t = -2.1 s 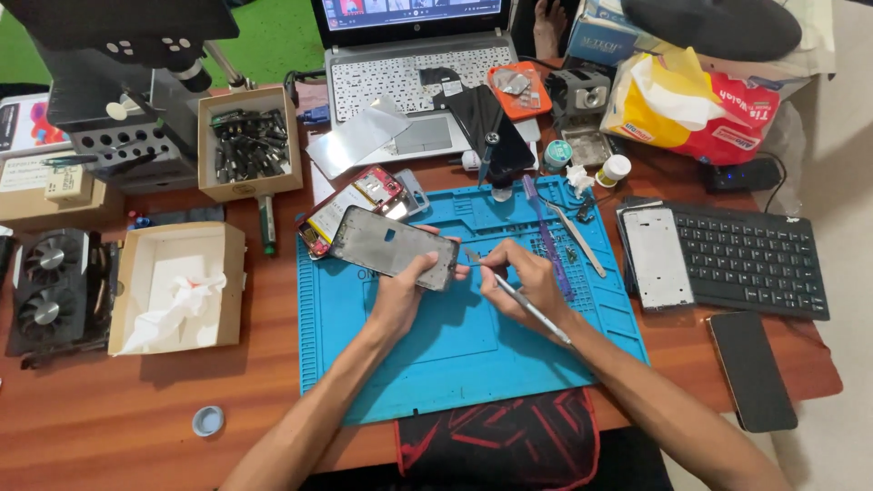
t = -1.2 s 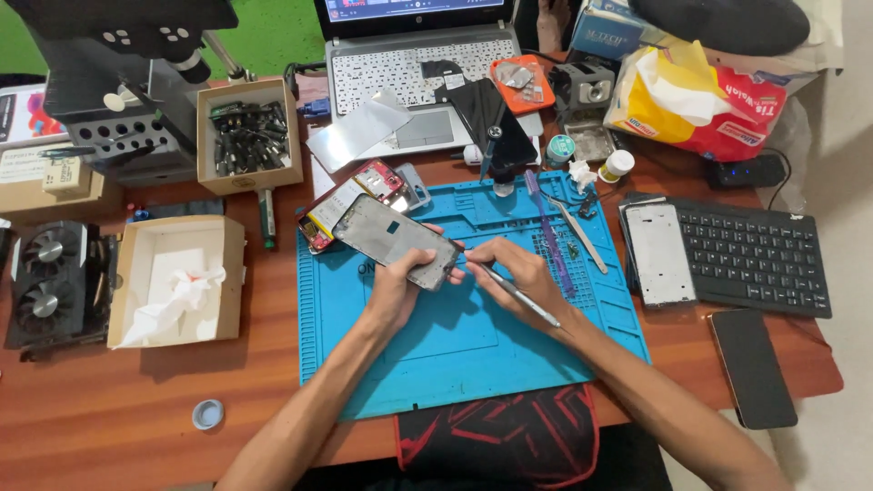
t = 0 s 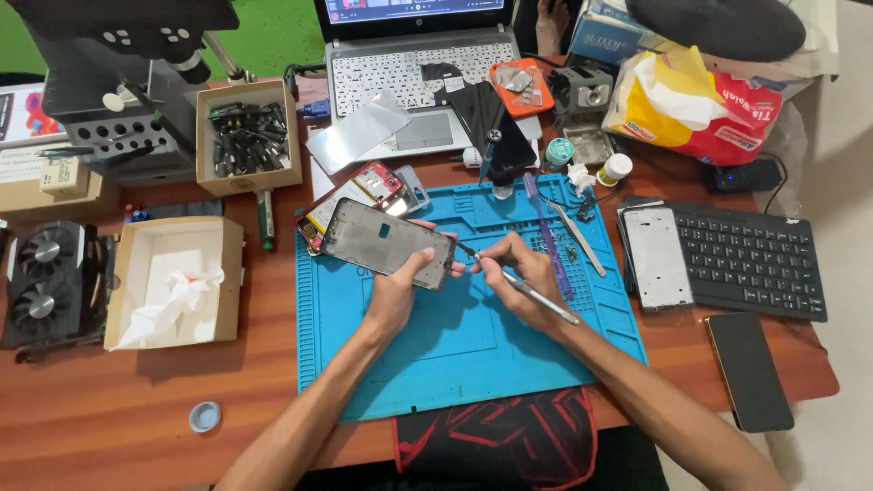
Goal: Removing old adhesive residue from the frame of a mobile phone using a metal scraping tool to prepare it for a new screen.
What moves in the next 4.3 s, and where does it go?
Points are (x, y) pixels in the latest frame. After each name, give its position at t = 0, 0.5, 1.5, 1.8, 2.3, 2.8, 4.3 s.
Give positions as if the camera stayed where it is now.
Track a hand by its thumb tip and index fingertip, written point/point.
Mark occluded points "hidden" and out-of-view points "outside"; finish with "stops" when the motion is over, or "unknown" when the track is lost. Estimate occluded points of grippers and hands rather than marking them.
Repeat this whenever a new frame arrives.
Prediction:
gray phone frame with black edges: (389, 243) (394, 248) (399, 252) (403, 253) (408, 263) (429, 281) (449, 308)
silver metal scraping tool: (525, 289) (507, 298) (511, 296) (506, 287) (514, 277) (524, 276) (523, 284)
left hand: (439, 250)/(435, 219) (448, 244)/(441, 224) (440, 253)/(440, 228) (458, 255)/(457, 239) (467, 264)/(461, 241) (467, 263)/(475, 256) (468, 282)/(482, 261)

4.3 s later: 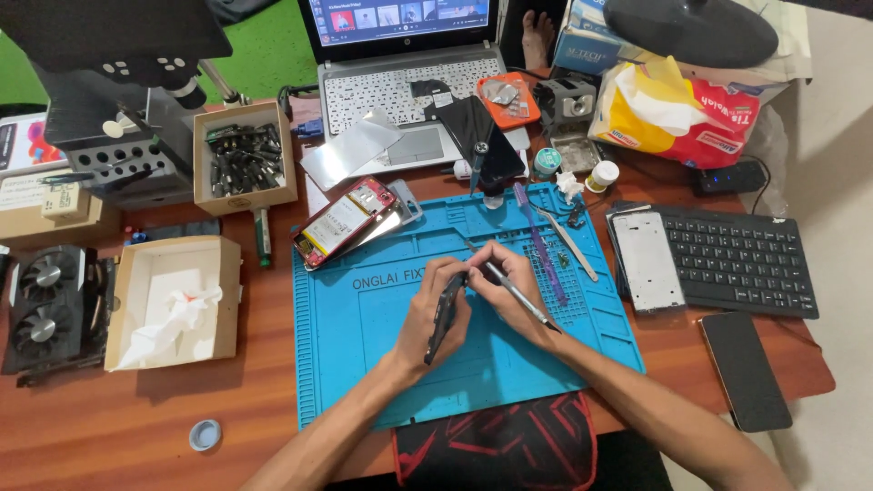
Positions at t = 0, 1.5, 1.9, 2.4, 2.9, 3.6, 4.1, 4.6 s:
gray phone frame with black edges: (443, 316) (448, 321) (446, 323) (410, 293) (394, 264) stops
silver metal scraping tool: (516, 291) (514, 292) (512, 294) (515, 285) (517, 287) (508, 308) (500, 310) (507, 305)
left hand: (461, 290)/(473, 269) (459, 290)/(476, 271) (457, 289)/(473, 270) (447, 269)/(452, 271) (437, 271)/(435, 244) (435, 260)/(432, 237) (438, 267)/(433, 239) (431, 272)/(432, 248)
right hand: (468, 269)/(465, 266) (469, 271)/(467, 271) (469, 272)/(468, 271) (452, 268)/(457, 264) (474, 252)/(469, 262) (461, 281)/(462, 276) stops

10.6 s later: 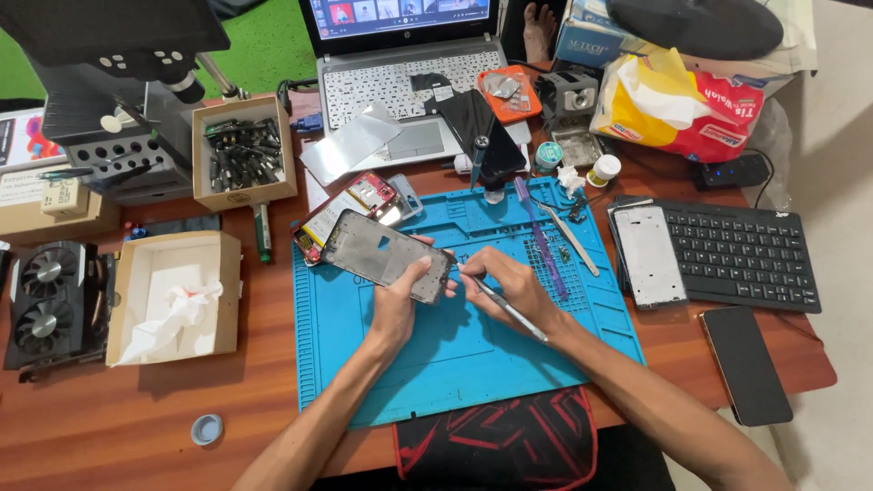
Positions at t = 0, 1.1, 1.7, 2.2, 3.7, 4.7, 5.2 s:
gray phone frame with black edges: (386, 256) (387, 257) (389, 257) (383, 257) (386, 257) (401, 264) (409, 265)
silver metal scraping tool: (503, 306) (504, 308) (505, 305) (510, 309) (510, 308) (505, 283) (500, 295)
left hand: (429, 262)/(430, 242) (429, 260)/(432, 242) (430, 260)/(432, 243) (425, 261)/(427, 242) (426, 261)/(430, 243) (461, 263)/(456, 245) (463, 269)/(465, 250)
right hand: (459, 278)/(466, 280) (460, 279)/(469, 283) (460, 279)/(470, 282) (467, 278)/(475, 281) (464, 283)/(474, 281) (461, 264)/(463, 264) (468, 262)/(475, 267)

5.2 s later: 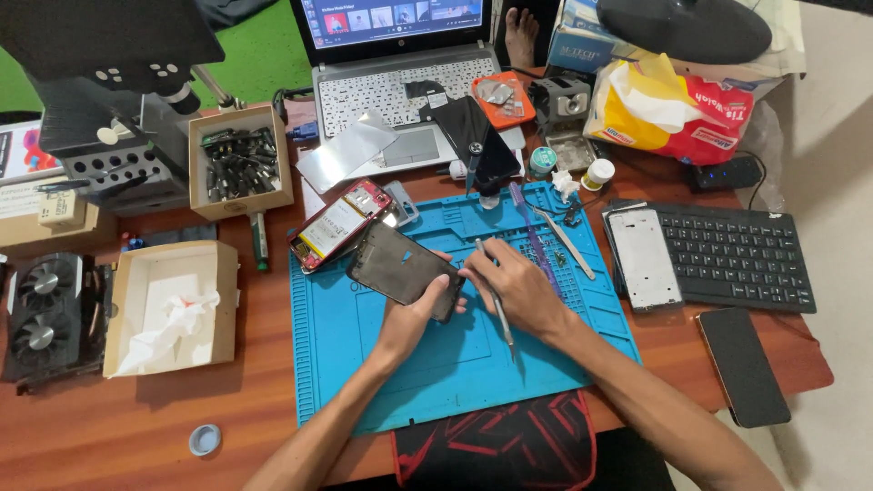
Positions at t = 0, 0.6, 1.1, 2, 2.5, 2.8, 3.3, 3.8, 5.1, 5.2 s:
gray phone frame with black edges: (405, 271) (396, 264) (381, 262) (378, 263) stops
left hand: (459, 274)/(461, 256) (436, 269)/(439, 248) (422, 261)/(425, 240) (420, 261)/(419, 237) (416, 258)/(416, 236) (416, 257)/(415, 235) (418, 260)/(418, 236) (421, 263)/(422, 242) stops
right hand: (464, 268)/(471, 273) (466, 262)/(475, 272) (473, 273)/(472, 263) (456, 283)/(453, 279) (454, 285)/(452, 280) (459, 287)/(457, 281) (457, 286)/(459, 283) (465, 276)/(464, 261) (460, 276)/(459, 274) (460, 276)/(459, 273)

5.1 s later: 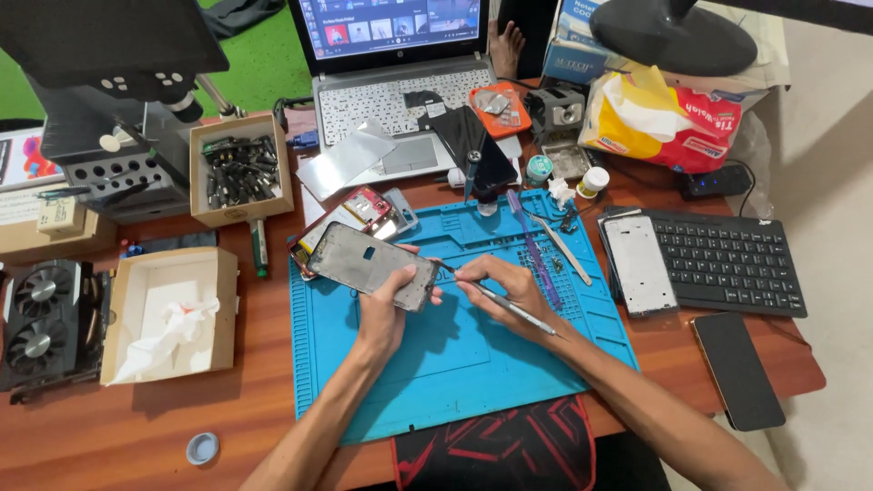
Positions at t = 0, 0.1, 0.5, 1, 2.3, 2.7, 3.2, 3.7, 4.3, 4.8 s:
silver metal scraping tool: (505, 303) (507, 302) (504, 308) (503, 312) (500, 312) (506, 314) (505, 313) (505, 318) (498, 318) (496, 322)

